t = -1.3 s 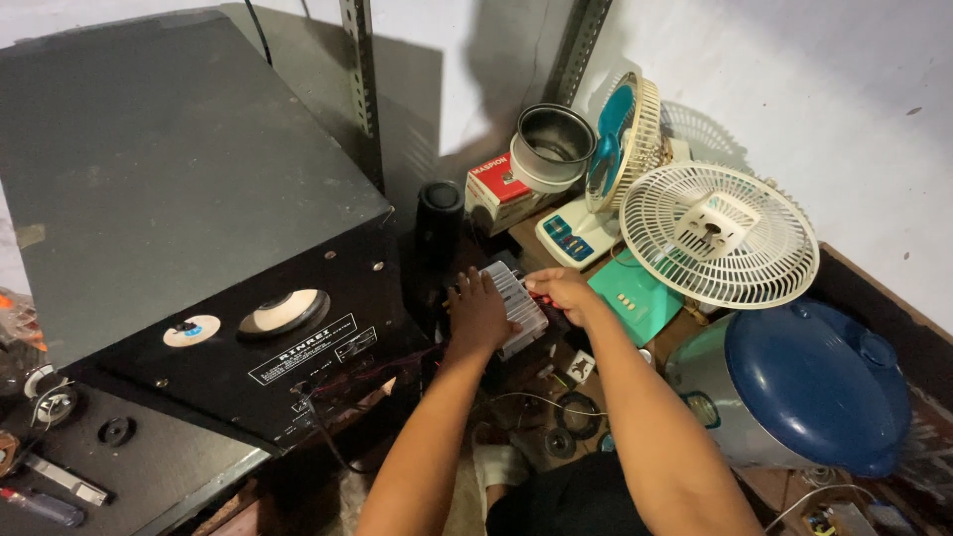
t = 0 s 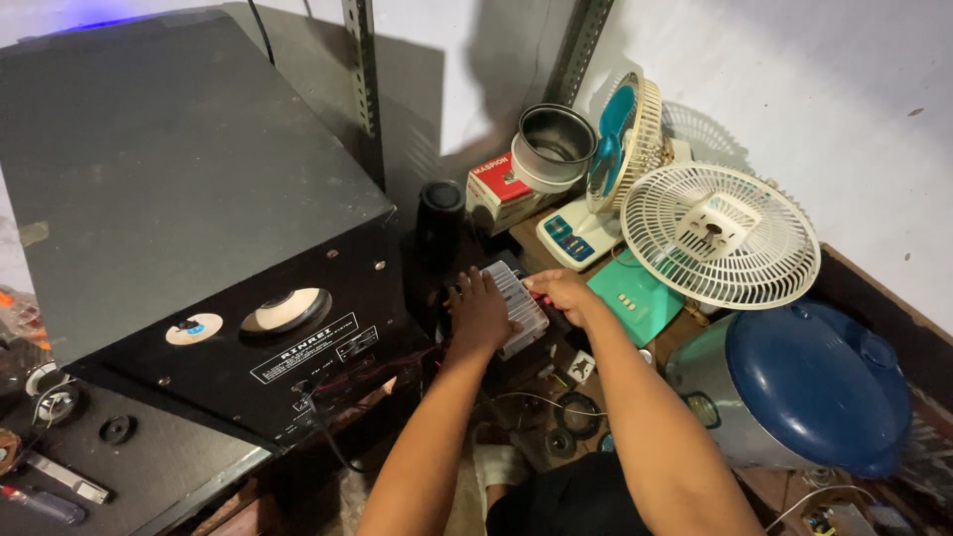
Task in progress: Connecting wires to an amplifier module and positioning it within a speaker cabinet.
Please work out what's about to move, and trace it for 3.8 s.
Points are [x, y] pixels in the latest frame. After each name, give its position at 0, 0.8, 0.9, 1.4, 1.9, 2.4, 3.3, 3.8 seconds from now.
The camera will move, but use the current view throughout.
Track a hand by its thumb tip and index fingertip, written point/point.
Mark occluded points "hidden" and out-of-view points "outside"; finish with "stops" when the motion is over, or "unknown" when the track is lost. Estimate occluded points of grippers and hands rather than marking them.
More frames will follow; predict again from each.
right hand: [526, 283]/[527, 280] [521, 273]/[528, 277] [520, 277]/[528, 280] [521, 276]/[528, 280] [515, 268]/[521, 274] [514, 267]/[520, 272] [520, 270]/[515, 264] [519, 271]/[512, 267]

